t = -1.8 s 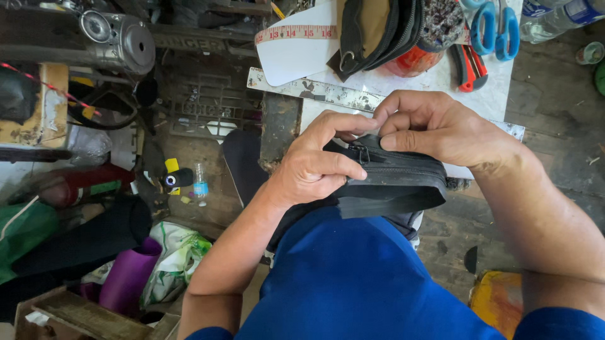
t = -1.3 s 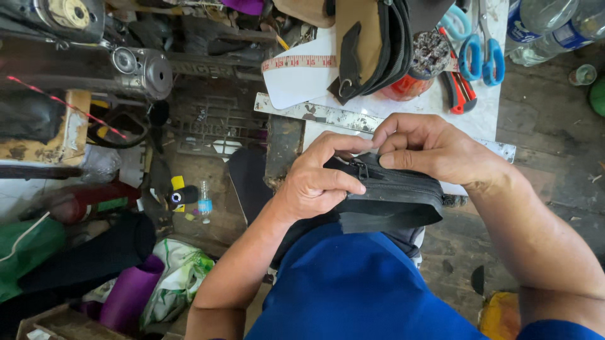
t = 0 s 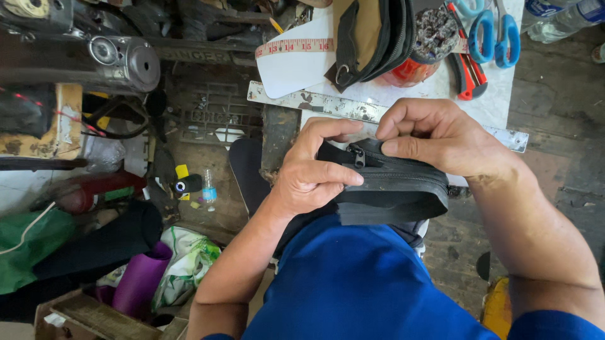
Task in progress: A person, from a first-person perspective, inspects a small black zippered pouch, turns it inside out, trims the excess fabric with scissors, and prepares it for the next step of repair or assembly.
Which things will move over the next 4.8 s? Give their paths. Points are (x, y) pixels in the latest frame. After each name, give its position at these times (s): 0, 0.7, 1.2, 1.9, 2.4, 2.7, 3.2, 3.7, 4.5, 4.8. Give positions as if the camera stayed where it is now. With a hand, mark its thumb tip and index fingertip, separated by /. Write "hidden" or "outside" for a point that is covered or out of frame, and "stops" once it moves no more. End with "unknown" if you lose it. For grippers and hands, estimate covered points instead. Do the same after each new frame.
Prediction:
black zippered pouch: (384, 182) (384, 184) (383, 184) (383, 186) (379, 181) (393, 179) (389, 163) (388, 165) (400, 157) (403, 153)
left hand: (349, 174)/(363, 186) (352, 175)/(365, 187) (348, 170)/(363, 174) (351, 173)/(363, 176) (345, 170)/(358, 165) (344, 170)/(349, 143) (326, 145)/(321, 141) (325, 147)/(315, 142) (324, 153)/(309, 155) (326, 166)/(312, 152)
right hand: (386, 153)/(380, 146) (386, 153)/(380, 147) (385, 153)/(380, 147) (381, 156)/(375, 150) (396, 210)/(389, 126) (449, 187)/(420, 129) (438, 158)/(433, 122) (445, 173)/(444, 151) (433, 175)/(450, 155) (445, 148)/(454, 147)

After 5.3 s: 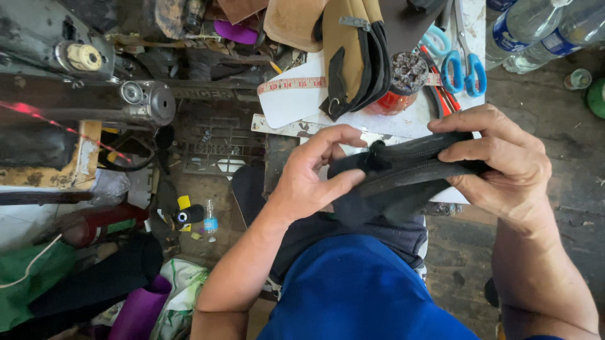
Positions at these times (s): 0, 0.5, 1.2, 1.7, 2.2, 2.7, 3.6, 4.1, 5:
black zippered pouch: (402, 177) (394, 170) (391, 158) (401, 165) (389, 169) (394, 172) (431, 149) (431, 149) (410, 152)
rounded leather panel, tan on one side and dark brown on the other: (294, 21) (294, 21) (294, 21) (294, 21) (294, 21) outside (388, 167) (438, 213) (468, 207)
left hand: (362, 179)/(360, 141) (360, 171)/(365, 141) (357, 167)/(367, 141) (366, 166)/(368, 139) (335, 117)/(338, 114) outside (353, 232)/(360, 225) (343, 142)/(352, 127) (432, 159)/(435, 137)
right hand: (444, 173)/(445, 165) (433, 161)/(431, 153) (431, 135)/(437, 131) (436, 139)/(441, 129) (444, 133)/(445, 130) (439, 138)/(445, 137) (464, 213)/(458, 196) (459, 219)/(464, 205) (499, 204)/(500, 181)

